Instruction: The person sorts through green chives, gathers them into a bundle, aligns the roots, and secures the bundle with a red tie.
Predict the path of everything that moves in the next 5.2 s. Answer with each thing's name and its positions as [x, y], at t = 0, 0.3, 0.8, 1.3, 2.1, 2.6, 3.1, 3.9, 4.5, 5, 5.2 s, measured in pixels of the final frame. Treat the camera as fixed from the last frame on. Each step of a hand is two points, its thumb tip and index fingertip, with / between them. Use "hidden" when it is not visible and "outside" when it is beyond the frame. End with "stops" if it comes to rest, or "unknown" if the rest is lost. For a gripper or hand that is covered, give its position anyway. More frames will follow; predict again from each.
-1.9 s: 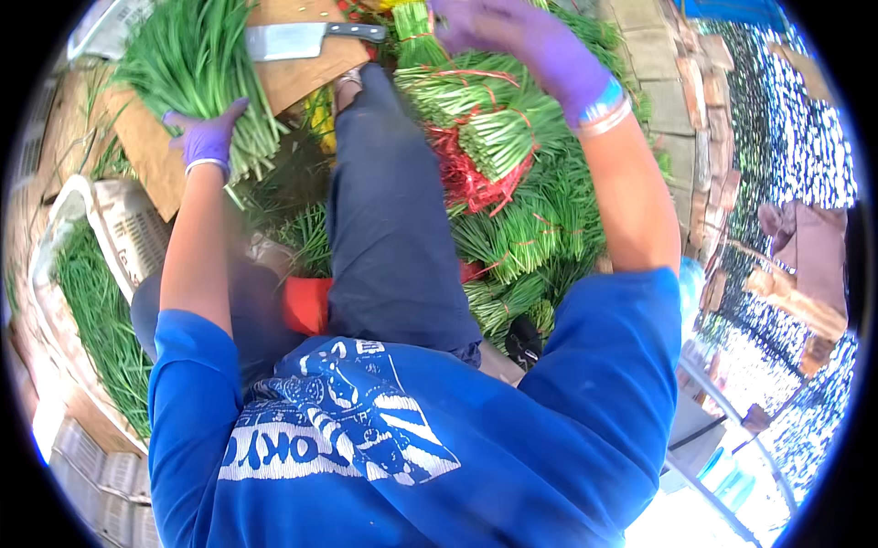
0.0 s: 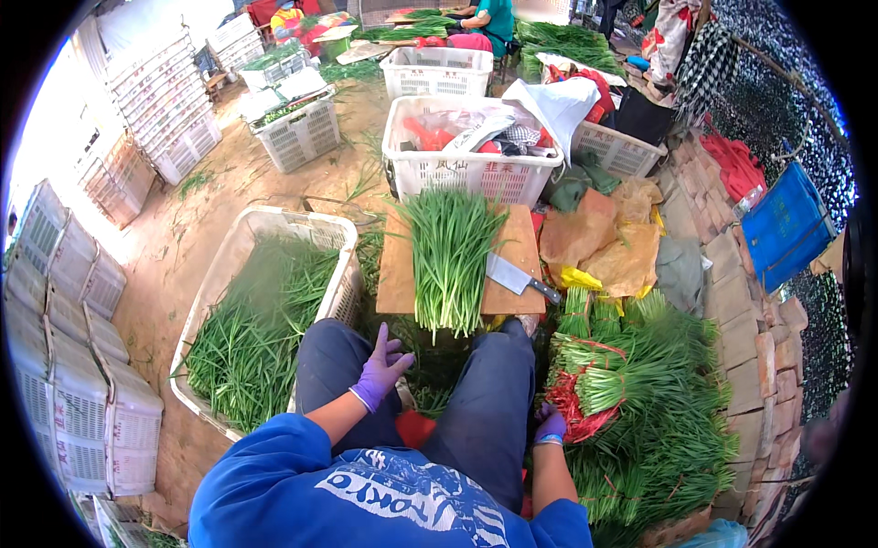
red tie: hidden hidden hidden hidden [488, 403] [490, 403] [489, 405] [506, 399] stops
left hand: [412, 361]/[383, 327] [418, 360]/[389, 328] [421, 363]/[395, 330] [430, 368]/[408, 335] [429, 413]/[432, 408] [427, 415]/[431, 408] [426, 416]/[430, 409] [449, 389]/[464, 384] [450, 417]/[461, 405] stops
right hand: [550, 405]/[546, 403] [545, 404]/[540, 403] [548, 404]/[537, 400] [532, 413]/[526, 408] [417, 431]/[421, 431] [416, 432]/[424, 435] [417, 433]/[425, 435] [450, 409]/[444, 405] [448, 413]/[452, 410] stops

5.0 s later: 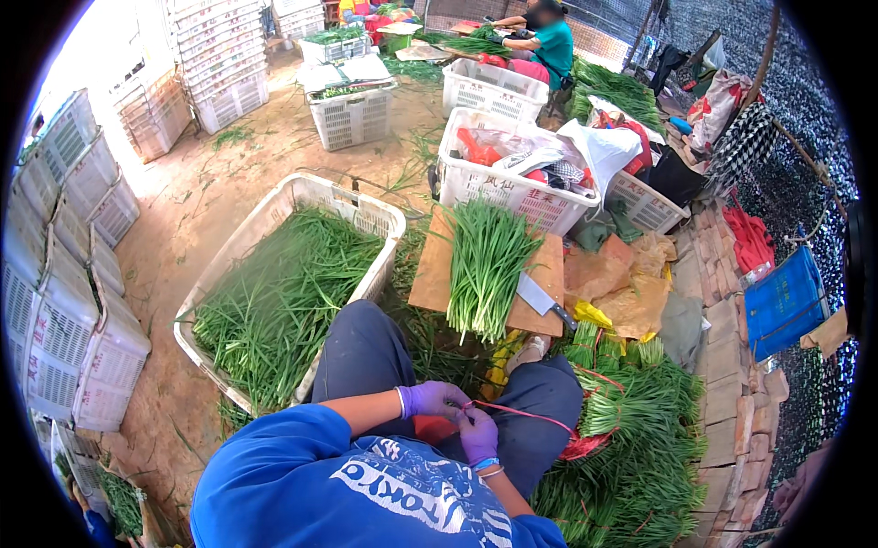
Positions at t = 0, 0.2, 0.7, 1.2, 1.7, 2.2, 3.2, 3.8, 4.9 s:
red tie: [521, 412] [520, 412] [522, 413] [520, 419] [523, 419] [522, 410] [534, 399] [523, 402] [456, 349]
left hand: [460, 418]/[468, 411] [457, 414]/[467, 408] [462, 414]/[470, 400] [454, 419]/[468, 411] [454, 416]/[464, 411] [457, 409]/[457, 404] [468, 392]/[470, 390] [465, 405]/[470, 404] [415, 346]/[411, 344]
right hand: [461, 413]/[465, 411] [459, 413]/[464, 412] [463, 416]/[464, 412] [459, 419]/[461, 417] [461, 416]/[463, 418] [466, 412]/[467, 409] [492, 399]/[480, 396] [460, 411]/[453, 409] [508, 364]/[503, 364]

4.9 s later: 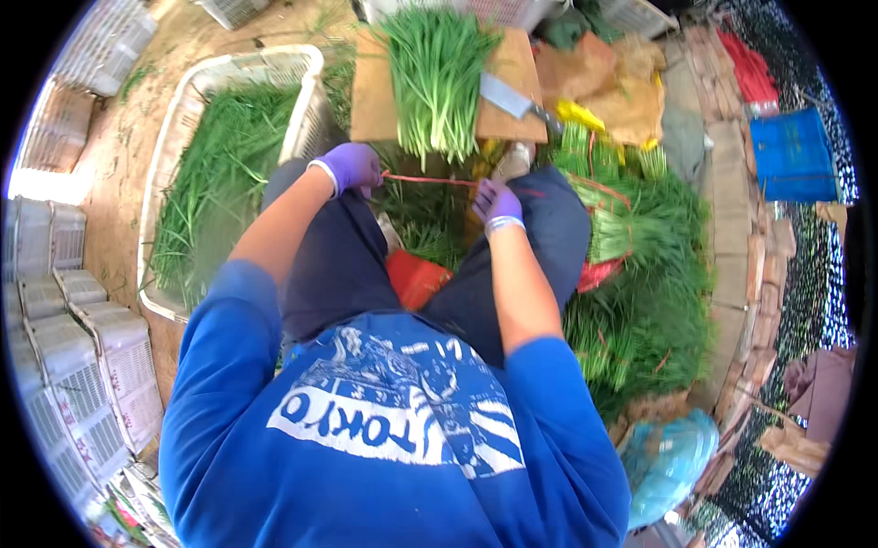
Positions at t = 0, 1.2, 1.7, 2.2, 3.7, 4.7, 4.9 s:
red tie: [429, 179] [484, 133] [497, 127] [506, 124] [391, 116] [388, 109] [388, 109]
left hand: [380, 188]/[376, 188] [390, 107]/[380, 112] [386, 149]/[378, 134] [400, 146]/[395, 147] [384, 128]/[376, 127] [226, 283]/[195, 285] [241, 302]/[224, 315]
right hand: [497, 185]/[491, 186] [498, 122]/[497, 129] [511, 135]/[518, 134] [563, 159]/[570, 155] [508, 127]/[504, 132] [539, 264]/[542, 236] [532, 270]/[532, 243]

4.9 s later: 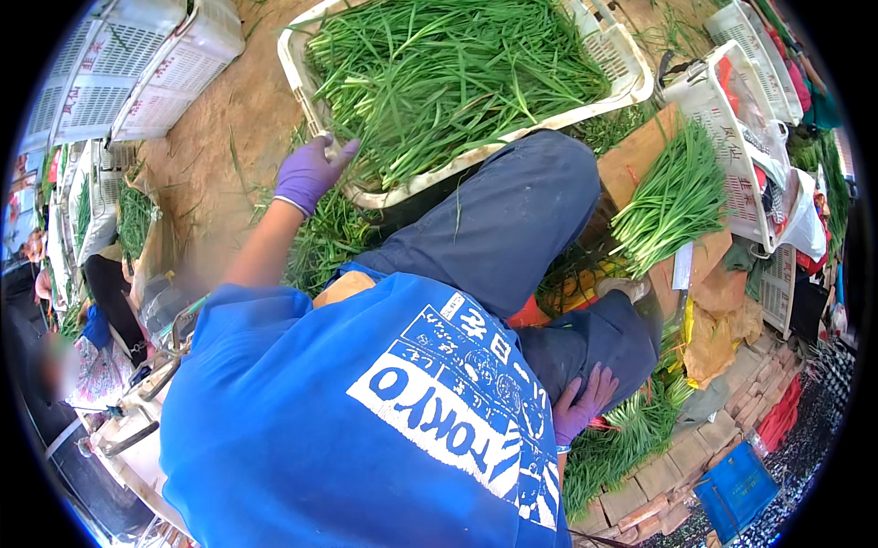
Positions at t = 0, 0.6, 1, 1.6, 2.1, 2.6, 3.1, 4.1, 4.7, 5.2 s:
small handful of chives: hidden hidden hidden hidden hidden [350, 54] [211, 60] [243, 54] [180, 72] outside
left hand: [359, 150]/[323, 137] [273, 60]/[281, 51] [522, 105]/[517, 112] [500, 65]/[508, 71] [345, 54]/[333, 66] [368, 79]/[354, 72] [239, 93]/[236, 91] [255, 84]/[253, 81] [213, 94]/[208, 86] outside

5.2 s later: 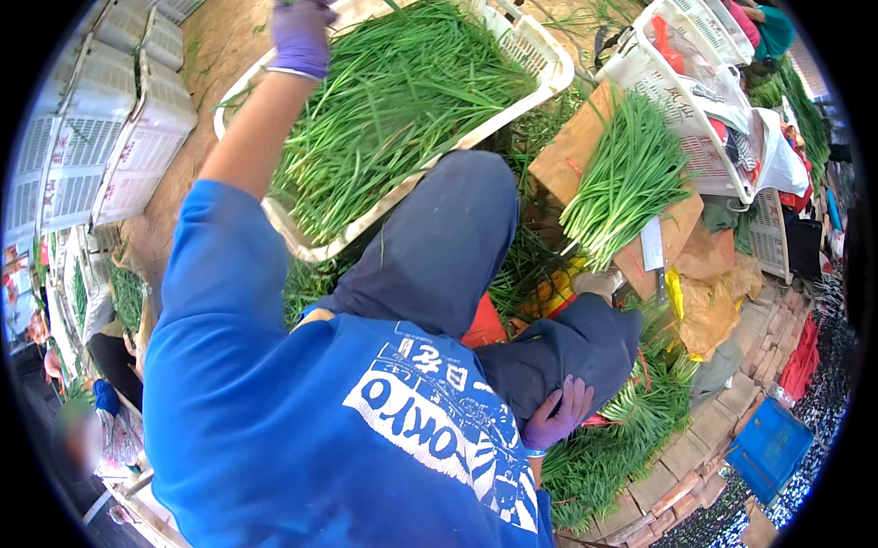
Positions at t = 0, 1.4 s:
small handful of chives: [318, 5] [442, 9]
left hand: outside [422, 49]/[412, 56]
right hand: [563, 394]/[573, 381] [551, 364]/[564, 348]

